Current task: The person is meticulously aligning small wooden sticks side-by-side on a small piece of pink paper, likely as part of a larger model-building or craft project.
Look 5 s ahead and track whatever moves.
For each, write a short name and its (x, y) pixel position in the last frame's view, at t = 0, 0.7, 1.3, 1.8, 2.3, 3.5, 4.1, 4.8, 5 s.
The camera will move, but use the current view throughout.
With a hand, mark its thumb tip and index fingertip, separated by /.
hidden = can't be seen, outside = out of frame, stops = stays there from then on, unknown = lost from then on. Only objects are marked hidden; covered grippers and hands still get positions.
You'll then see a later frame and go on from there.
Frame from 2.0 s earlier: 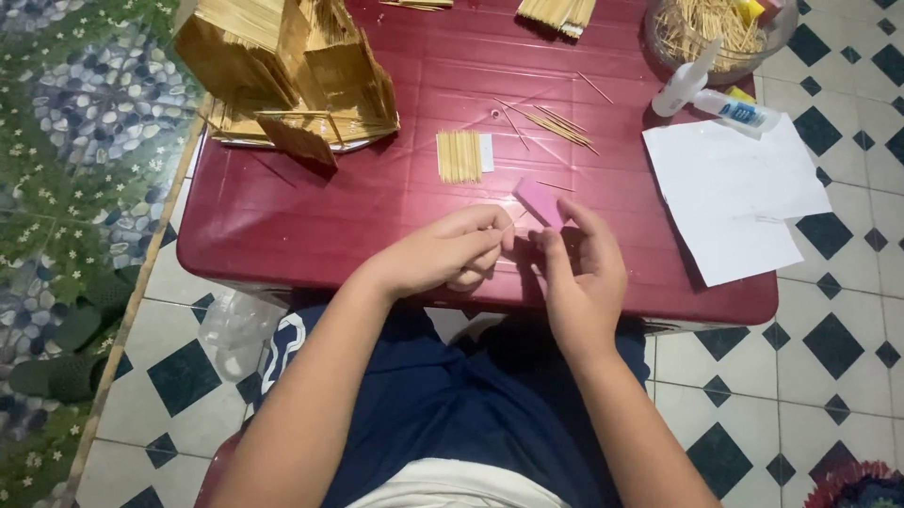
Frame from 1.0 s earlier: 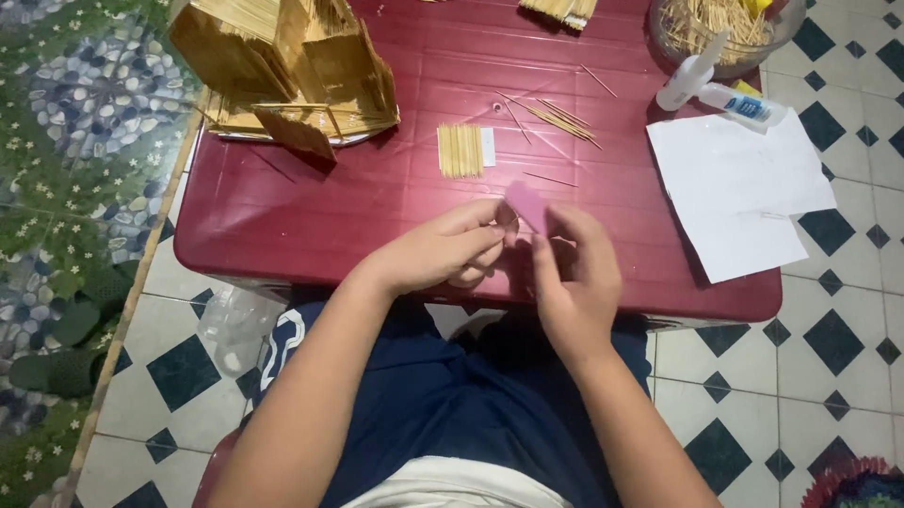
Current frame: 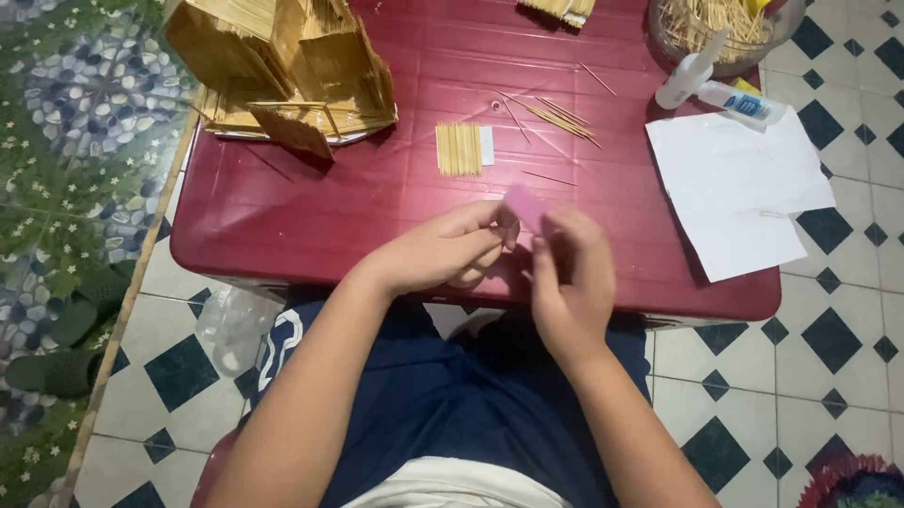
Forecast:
pink sanding block: (530, 210) (527, 209) (517, 215) (539, 203) (535, 203) (540, 203) (544, 203) (533, 214) (551, 210)
left hand: (499, 233)/(517, 239) (495, 234)/(521, 240) (490, 240)/(521, 234) (497, 233)/(513, 243) (498, 231)/(507, 244) (495, 233)/(510, 249) (494, 230)/(514, 248) (505, 240)/(510, 261) (503, 240)/(516, 262)

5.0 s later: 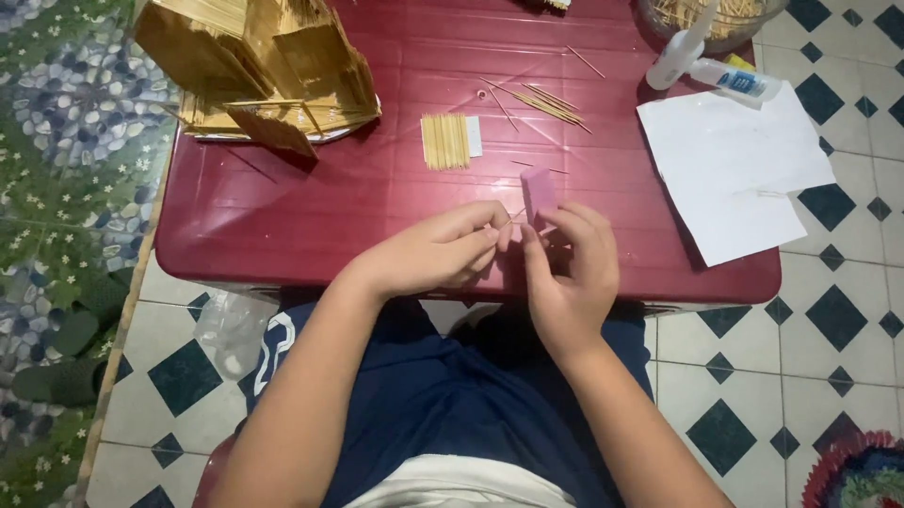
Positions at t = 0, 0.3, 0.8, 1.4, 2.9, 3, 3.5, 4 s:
pink sanding block: (540, 198) (513, 210) (514, 211) (515, 213) (512, 215) (538, 203) (515, 212) (558, 205)
left hand: (491, 231)/(506, 253) (488, 240)/(508, 247) (490, 242)/(516, 245) (490, 245)/(519, 246) (488, 245)/(517, 231) (494, 238)/(506, 247) (491, 236)/(513, 239) (490, 235)/(511, 239)
right hand: (527, 223)/(544, 210) (517, 231)/(520, 218) (522, 235)/(520, 220) (522, 233)/(519, 223) (516, 238)/(516, 227) (537, 233)/(541, 221) (524, 238)/(527, 220) (556, 229)/(570, 204)

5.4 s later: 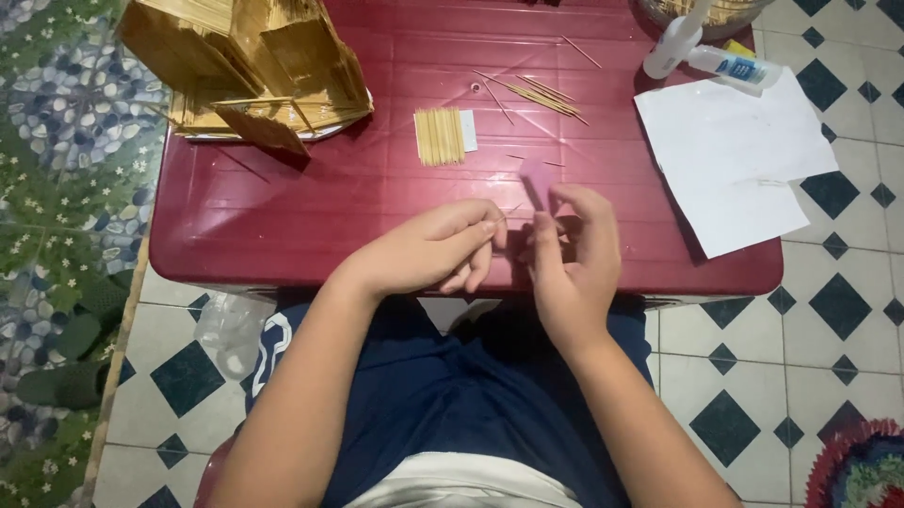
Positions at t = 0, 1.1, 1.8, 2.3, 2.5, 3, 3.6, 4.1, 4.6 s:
pink sanding block: (541, 189) (539, 189) (534, 196) (551, 177) (542, 181) (534, 193) (528, 193) (556, 170) (538, 184)
thin wooden toothpick: (499, 222) (501, 217) (506, 223) (511, 215) (512, 212) (512, 220) (513, 223) (519, 213) (517, 211)
left hand: (482, 224)/(501, 245) (502, 208)/(507, 213) (511, 222)/(520, 222) (509, 216)/(515, 224) stops
right hand: (540, 214)/(552, 186) (548, 214)/(560, 175) (540, 225)/(550, 193) (551, 202)/(567, 161) (544, 210)/(556, 169) (541, 214)/(546, 188) (537, 216)/(545, 189) (556, 194)/(572, 154) (548, 205)/(558, 167)

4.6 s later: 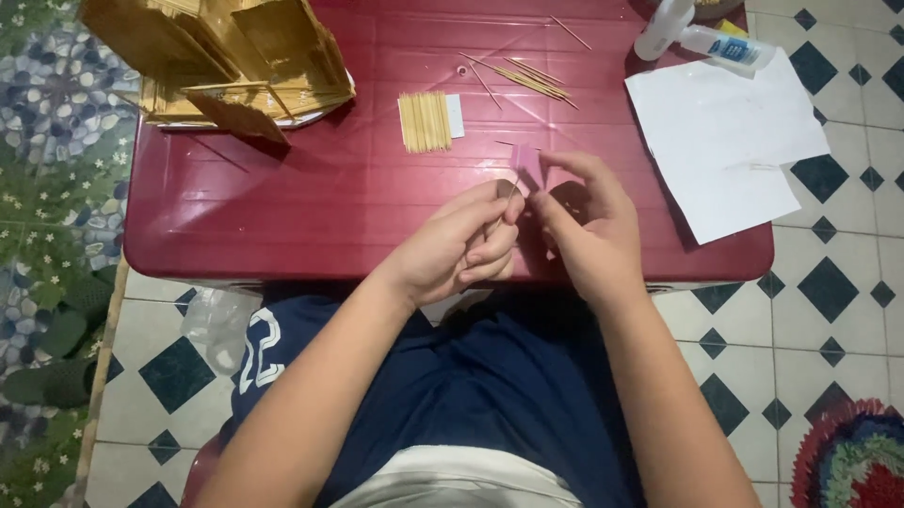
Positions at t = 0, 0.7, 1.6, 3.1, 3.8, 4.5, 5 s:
pink sanding block: (530, 171) (524, 172) (547, 155) (535, 166) (533, 172) (535, 171) (533, 164)
right hand: (540, 192)/(550, 152) (534, 199)/(540, 169) (562, 189)/(562, 164) (544, 201)/(551, 174) (537, 198)/(548, 175) (541, 197)/(550, 171) (543, 190)/(553, 154)

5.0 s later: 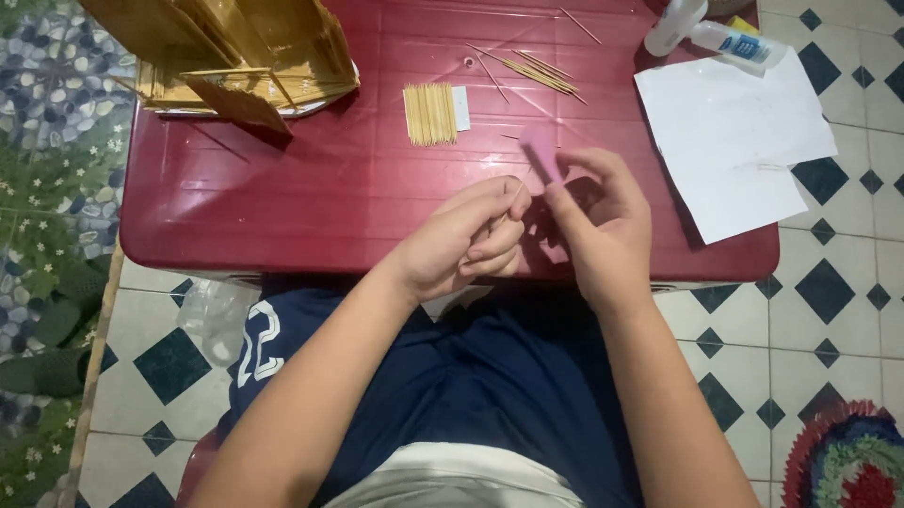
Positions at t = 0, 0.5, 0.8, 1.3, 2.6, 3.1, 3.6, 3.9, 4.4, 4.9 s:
pink sanding block: (542, 159) (538, 169) (531, 175) (542, 159) (533, 169) (529, 169) (539, 163) (540, 163) (533, 166) (537, 156)
right hand: (552, 186)/(564, 150) (544, 204)/(558, 169) (539, 200)/(550, 170) (544, 189)/(554, 168) (542, 195)/(545, 179) (535, 196)/(540, 180) (547, 189)/(554, 171) (549, 192)/(557, 173) (544, 191)/(546, 177) (550, 184)/(553, 168)

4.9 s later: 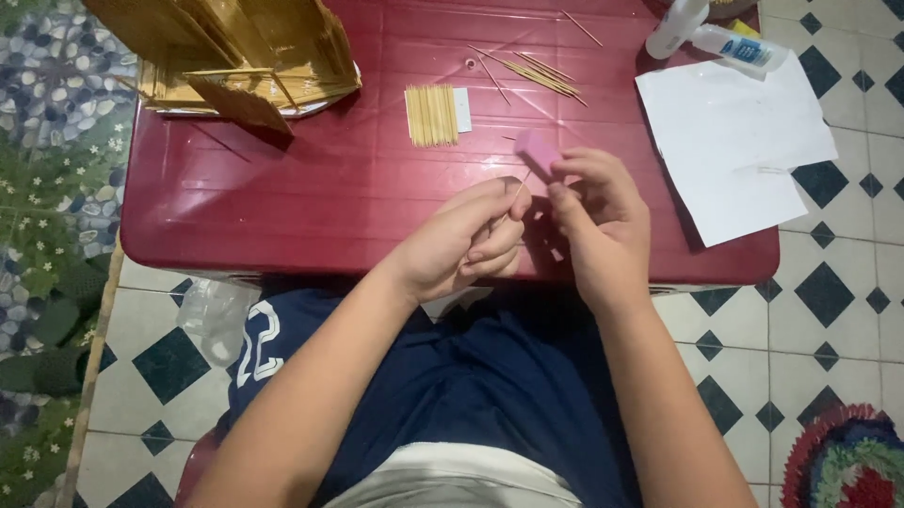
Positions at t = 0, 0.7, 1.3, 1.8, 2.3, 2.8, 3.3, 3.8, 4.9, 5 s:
pink sanding block: (540, 157) (532, 169) (526, 172) (539, 165) (551, 151) (538, 171) (548, 163) (544, 161) (534, 170) (544, 161)
right hand: (553, 185)/(555, 169) (546, 192)/(549, 177) (540, 197)/(545, 183) (555, 188)/(561, 177) (565, 182)/(575, 165) (549, 193)/(557, 166) (560, 187)/(574, 151) (555, 193)/(563, 169) (532, 204)/(550, 186) (544, 202)/(561, 183)

